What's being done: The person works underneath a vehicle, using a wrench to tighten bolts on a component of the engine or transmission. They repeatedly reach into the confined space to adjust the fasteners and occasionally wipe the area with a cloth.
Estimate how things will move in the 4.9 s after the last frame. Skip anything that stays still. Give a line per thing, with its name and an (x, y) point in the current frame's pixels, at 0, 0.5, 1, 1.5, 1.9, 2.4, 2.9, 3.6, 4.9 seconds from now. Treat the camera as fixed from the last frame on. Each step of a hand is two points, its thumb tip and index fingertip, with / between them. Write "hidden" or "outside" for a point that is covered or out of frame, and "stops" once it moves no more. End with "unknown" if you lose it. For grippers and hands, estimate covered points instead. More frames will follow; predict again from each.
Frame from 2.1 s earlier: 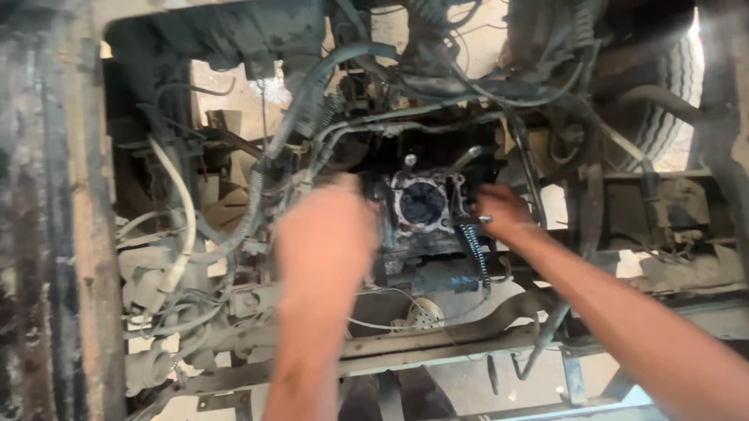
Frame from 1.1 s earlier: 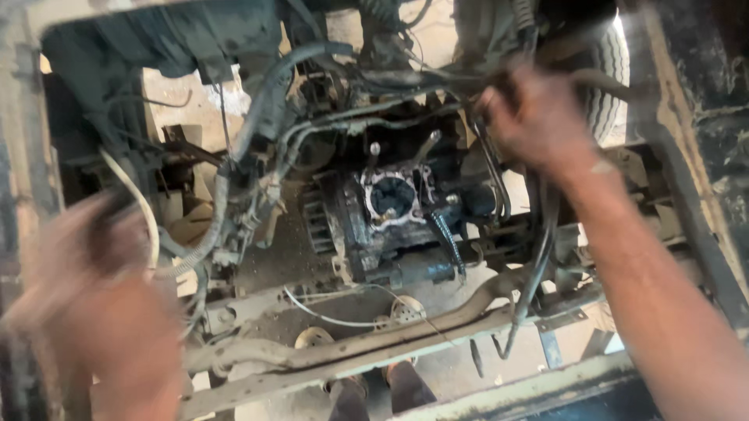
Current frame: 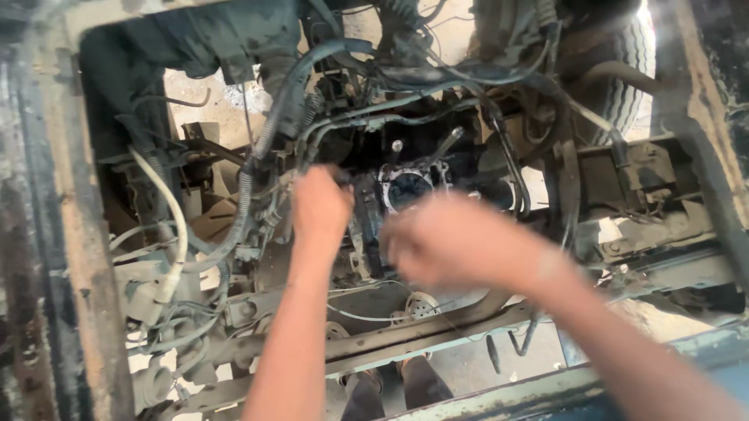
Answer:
dark greasy cloth: (337, 177) (342, 186) (349, 192) (346, 191) (348, 189) (352, 198) (363, 198) (368, 197) (372, 201)
left hand: (352, 187)/(343, 181) (355, 192)/(344, 191) (356, 193)/(344, 194) (360, 196)/(350, 198) (360, 185)/(346, 197) (335, 197)/(327, 203) (298, 204)/(291, 202) (310, 200)/(309, 191) (296, 191)/(296, 181)
right hand: (412, 251)/(406, 250) (382, 335)/(381, 328) (364, 333)/(367, 328) (366, 349)/(370, 343) (367, 256)/(370, 256) (355, 232)/(352, 203) (370, 220)/(365, 189) (360, 225)/(356, 202) (375, 228)/(377, 234)

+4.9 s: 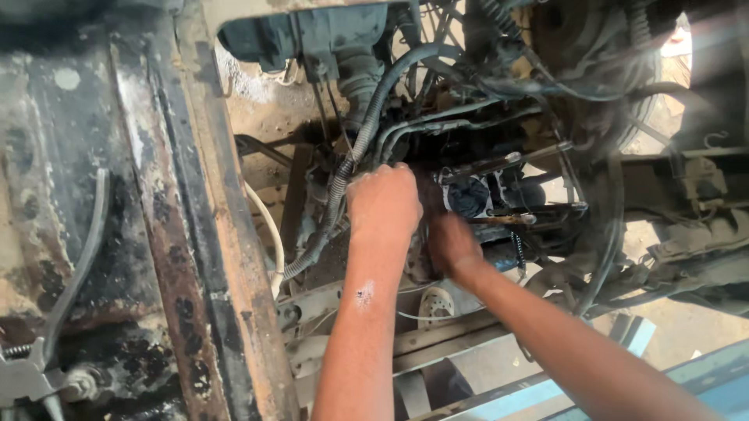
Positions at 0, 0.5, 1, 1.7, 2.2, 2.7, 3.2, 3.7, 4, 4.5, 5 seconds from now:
dark greasy cloth: (433, 201) (429, 199) (424, 271) (446, 258) (465, 252) (477, 256) (481, 252) (503, 246) (500, 241) (535, 266) (526, 273)
metal timing chain: (518, 249) (518, 249) (518, 249) (518, 249) (518, 249) (518, 249) (518, 249) hidden hidden hidden (504, 234)
left hand: (402, 194)/(398, 182) (400, 200)/(392, 192) (388, 201)/(385, 198) (392, 203)/(383, 197) (394, 203)/(381, 201) (384, 195)/(378, 188) (389, 199)/(384, 192) (413, 211)/(410, 207) (448, 238)/(444, 228) (538, 236)/(543, 252) (531, 246)/(533, 260)
right hand: (436, 229)/(436, 234) (437, 229)/(436, 220) (430, 288)/(419, 271) (460, 267)/(445, 251) (479, 266)/(470, 247) (484, 267)/(492, 276) (494, 276)/(495, 272) (550, 260)/(508, 252) (529, 256)/(500, 242) (525, 259)/(517, 246) (512, 243)/(510, 240)

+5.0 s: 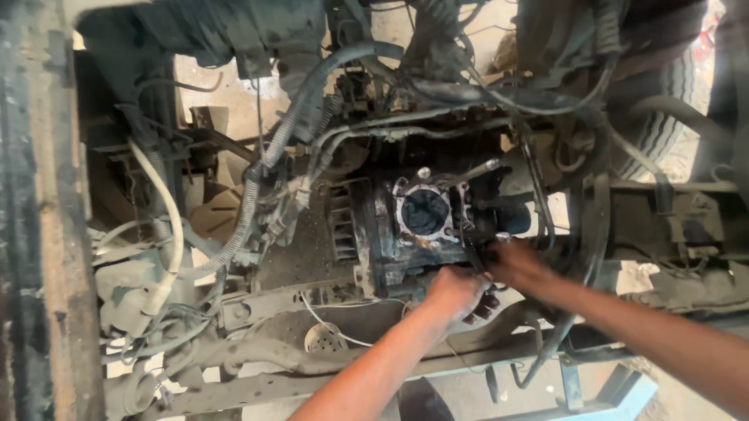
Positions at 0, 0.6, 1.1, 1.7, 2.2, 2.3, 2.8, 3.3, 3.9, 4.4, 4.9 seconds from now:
dark greasy cloth: (482, 304) hidden hidden hidden hidden hidden hidden hidden (468, 241) (437, 251) (487, 256)
thin grey cable with wire end: (342, 336) (535, 279) (488, 347) (436, 291) (530, 273) (470, 241) (640, 287) (462, 218) (364, 180) stops
metal timing chain: (477, 257) (482, 196) (482, 202) (496, 173) (496, 167) (486, 170) (491, 158) (457, 147) hidden hidden hidden
left hand: (490, 274)/(493, 290) (478, 265)/(483, 279) (479, 269)/(474, 282) (483, 249)/(489, 256) (531, 257)/(492, 216) (533, 262)/(494, 215) (712, 205)/(637, 158) (331, 104)/(310, 90) (431, 283)/(405, 287) (403, 251)/(388, 254) (396, 251)/(382, 252)
right hand: (483, 268)/(484, 264) (501, 154)/(508, 168) (478, 187)/(494, 197) (536, 130)/(538, 148) (545, 136)/(548, 141) (557, 150)/(563, 159) (564, 107)/(544, 110) (563, 171)/(576, 174) (440, 253)/(453, 251) (422, 252)/(434, 257) (460, 251)/(475, 258)

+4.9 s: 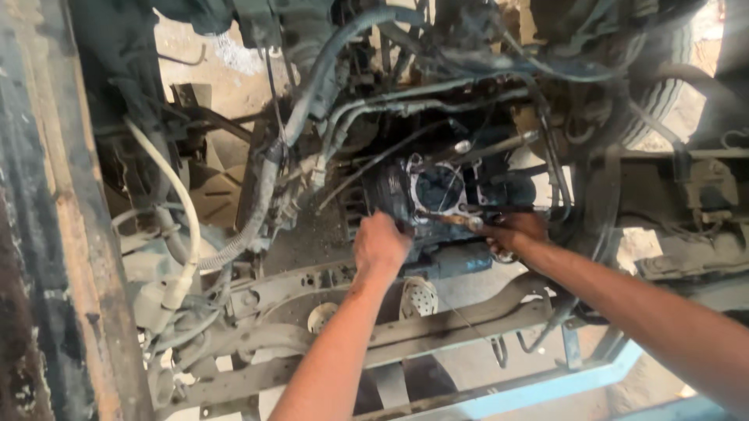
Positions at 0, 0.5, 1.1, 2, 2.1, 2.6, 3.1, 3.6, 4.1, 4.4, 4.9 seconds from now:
dark greasy cloth: (497, 232) (507, 225) (480, 235) (511, 234) (497, 228) (484, 220) (484, 219) (505, 205) (601, 189) (694, 173) outside
left hand: (411, 232)/(396, 233) (400, 244)/(391, 234) (440, 267)/(422, 255) (422, 269)/(422, 263) (419, 272)/(424, 265) (441, 265)/(443, 257) (450, 264)/(452, 246) (432, 268)/(436, 255) (430, 273)/(424, 267) (431, 263)/(424, 257) (419, 263)/(409, 256)
right hand: (470, 228)/(484, 234) (498, 232)/(498, 227) (474, 256)/(469, 242) (499, 254)/(490, 244) (491, 245)/(486, 238) (470, 237)/(484, 231) (467, 235)/(481, 220) (485, 222)/(493, 220) outside outside outside

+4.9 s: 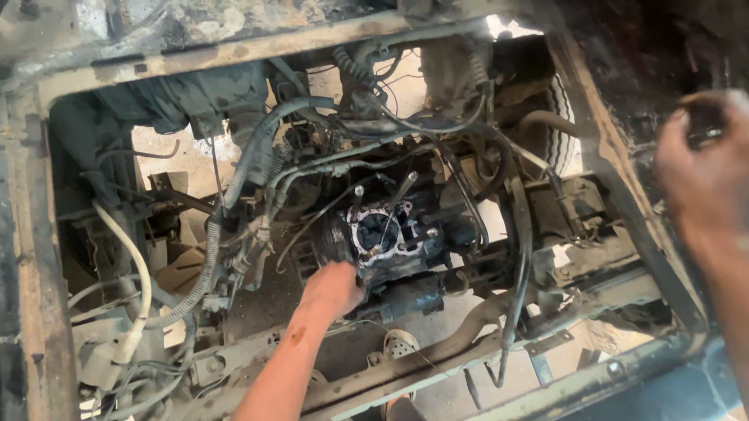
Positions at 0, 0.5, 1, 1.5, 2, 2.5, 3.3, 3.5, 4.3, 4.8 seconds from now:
dark greasy cloth: (706, 122) (461, 214) (452, 221) (436, 223) (433, 224) (439, 217) (437, 226) (426, 213) (435, 214) (423, 213)
left hand: (358, 286)/(352, 282) (386, 316)/(376, 310) (475, 340)/(465, 324) (410, 289)/(402, 287) (405, 278)/(395, 283) (403, 288)/(402, 291) (406, 300)/(402, 292) (406, 303)/(401, 291) (406, 298)/(399, 281) (406, 299)/(396, 270)
right hand: (669, 123)/(678, 113) (456, 228)/(461, 214) (457, 221)/(456, 209) (444, 234)/(438, 213) (440, 236)/(425, 218) (435, 231)/(440, 219) (436, 224)/(430, 214) (435, 218)/(424, 208) (434, 215)/(428, 216) (432, 215)/(418, 204)

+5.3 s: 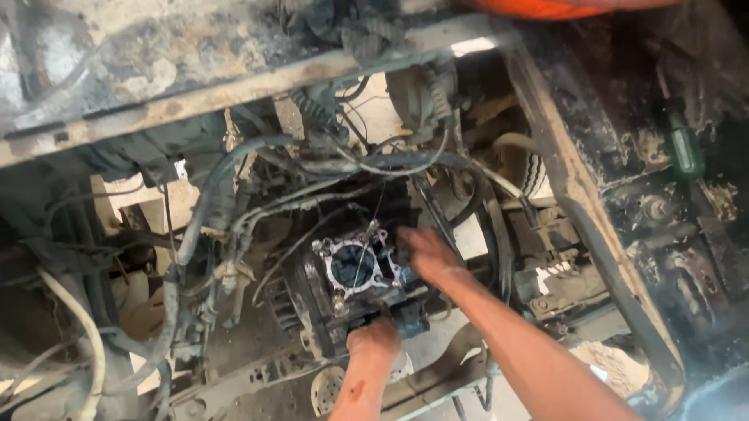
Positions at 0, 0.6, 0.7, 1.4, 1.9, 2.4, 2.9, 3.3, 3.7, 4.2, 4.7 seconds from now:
dark greasy cloth: (404, 247) (407, 244) (404, 240) (404, 220) (406, 221) (401, 208) (407, 222) (400, 220) (397, 221) (397, 224) (398, 217)
left hand: (384, 329)/(378, 306) (385, 319)/(378, 296) (385, 322)/(378, 298) (388, 343)/(380, 300) (391, 357)/(379, 300) (390, 356)/(385, 329) (390, 349)/(386, 322) (394, 350)/(390, 326) (395, 344)/(392, 323) (396, 332)/(390, 302) (394, 338)/(380, 297)
right hand: (418, 246)/(398, 228) (418, 247)/(404, 226) (415, 245)/(403, 227) (409, 226)/(402, 215) (404, 212)/(405, 219) (406, 217)/(395, 201) (413, 233)/(401, 209) (409, 225)/(394, 214) (410, 229)/(389, 215) (406, 221)/(391, 222) (405, 223)/(393, 221)

